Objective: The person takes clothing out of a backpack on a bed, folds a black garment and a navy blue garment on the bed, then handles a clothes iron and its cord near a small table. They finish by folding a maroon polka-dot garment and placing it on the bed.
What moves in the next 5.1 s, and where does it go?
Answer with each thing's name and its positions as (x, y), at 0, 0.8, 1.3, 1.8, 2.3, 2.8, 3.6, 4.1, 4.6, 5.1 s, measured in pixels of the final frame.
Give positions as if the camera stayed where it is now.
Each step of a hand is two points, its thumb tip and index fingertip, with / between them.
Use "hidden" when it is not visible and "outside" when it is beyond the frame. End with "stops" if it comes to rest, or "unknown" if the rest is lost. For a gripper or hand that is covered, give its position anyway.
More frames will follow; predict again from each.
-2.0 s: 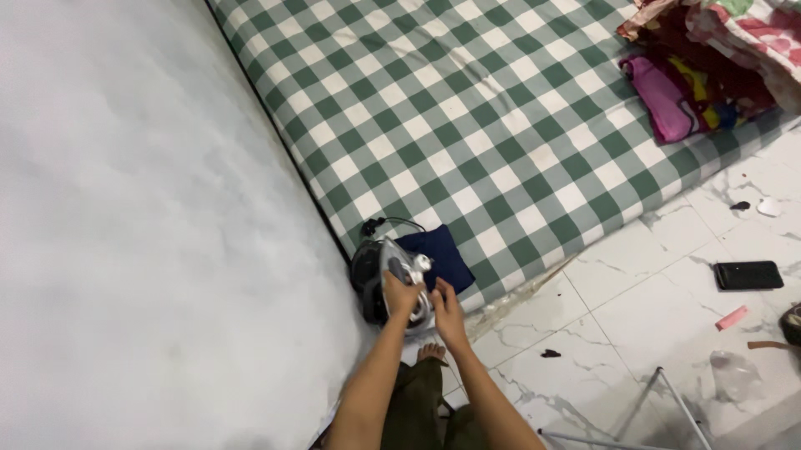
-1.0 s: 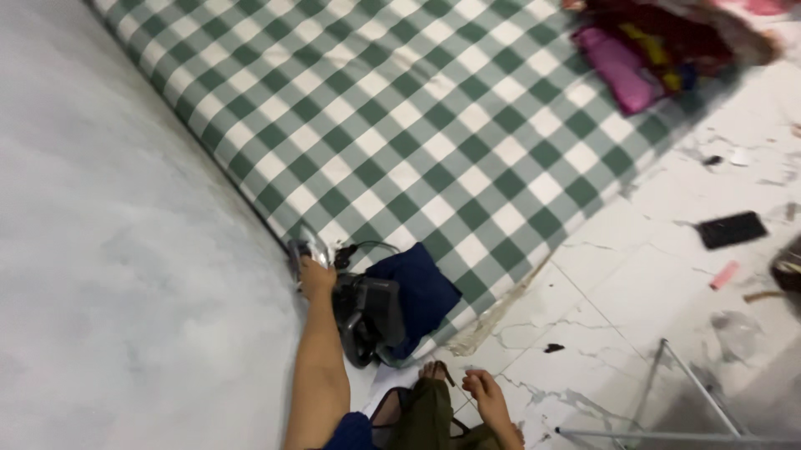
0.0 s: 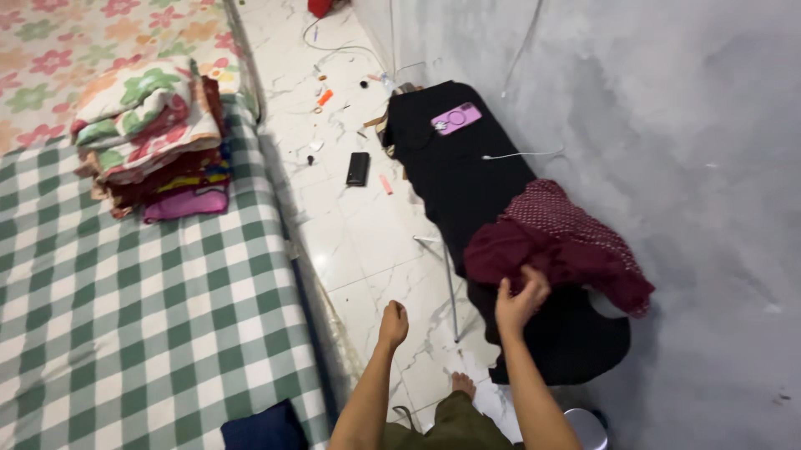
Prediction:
roll of clear tape: hidden (627, 288) (613, 286) (513, 274) (362, 348) outside outside hidden hidden hidden
maroon polka-dot garment: (557, 247) (507, 245) (515, 248) (521, 235) (521, 235) (521, 235) (521, 235) (517, 236) (526, 176) (484, 217)
left hand: (404, 303)/(403, 303) (453, 227)/(463, 223) (516, 275)/(493, 263) (493, 275)/(496, 266) (353, 348)/(351, 348) outside (296, 338)/(304, 339) (434, 275)/(421, 264) (432, 188)/(433, 173) (342, 185)/(345, 175)
right hand: (504, 280)/(525, 269) (577, 295)/(591, 282) (646, 295)/(636, 289) (528, 264)/(512, 260) (372, 308)/(364, 322) (340, 372)/(338, 377) (429, 275)/(432, 265) (522, 218)/(530, 209) (635, 103)/(625, 96) (590, 149)/(603, 146)

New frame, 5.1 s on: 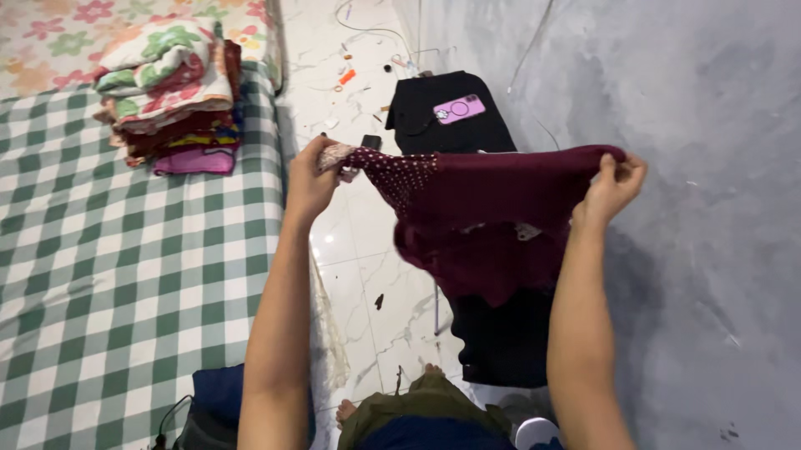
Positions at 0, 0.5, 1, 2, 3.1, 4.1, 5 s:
maroon polka-dot garment: (482, 212) (438, 175) (355, 221) (300, 223) (296, 170) (314, 256) (314, 261)
left hand: (338, 162)/(342, 153) (415, 227)/(381, 160) (213, 149)/(223, 123) (205, 170)/(205, 163) (253, 188)/(265, 175) (263, 241)/(296, 245) (215, 240)/(225, 216)
right hand: (605, 154)/(619, 153) (416, 64)/(426, 45) (433, 266)/(430, 240) (335, 193)/(333, 172) outside (395, 170)/(386, 158) (433, 188)/(413, 175)

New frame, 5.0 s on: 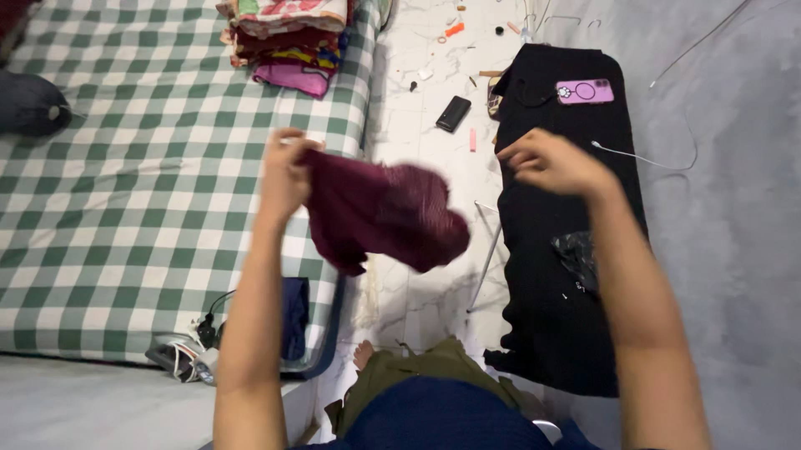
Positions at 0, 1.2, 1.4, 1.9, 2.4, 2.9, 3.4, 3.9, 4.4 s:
maroon polka-dot garment: (382, 212) (387, 224) (407, 213) (363, 194) (371, 178) (390, 172) (404, 287) (365, 224) (280, 285)
left hand: (298, 164)/(314, 144) (321, 194)/(324, 185) (387, 163)/(389, 150) (328, 150)/(326, 139) (366, 161)/(343, 130) (323, 173)/(383, 185) (369, 231)/(384, 221) (321, 249)/(358, 237) (270, 295)/(282, 289)
right hand: (520, 175)/(503, 156) (456, 150)/(455, 148) (400, 151)/(395, 113) (434, 148)/(433, 147) (387, 152)/(363, 145) (409, 112)/(411, 91) (413, 257)/(385, 224) (373, 199)/(364, 197) (337, 239)/(336, 242)

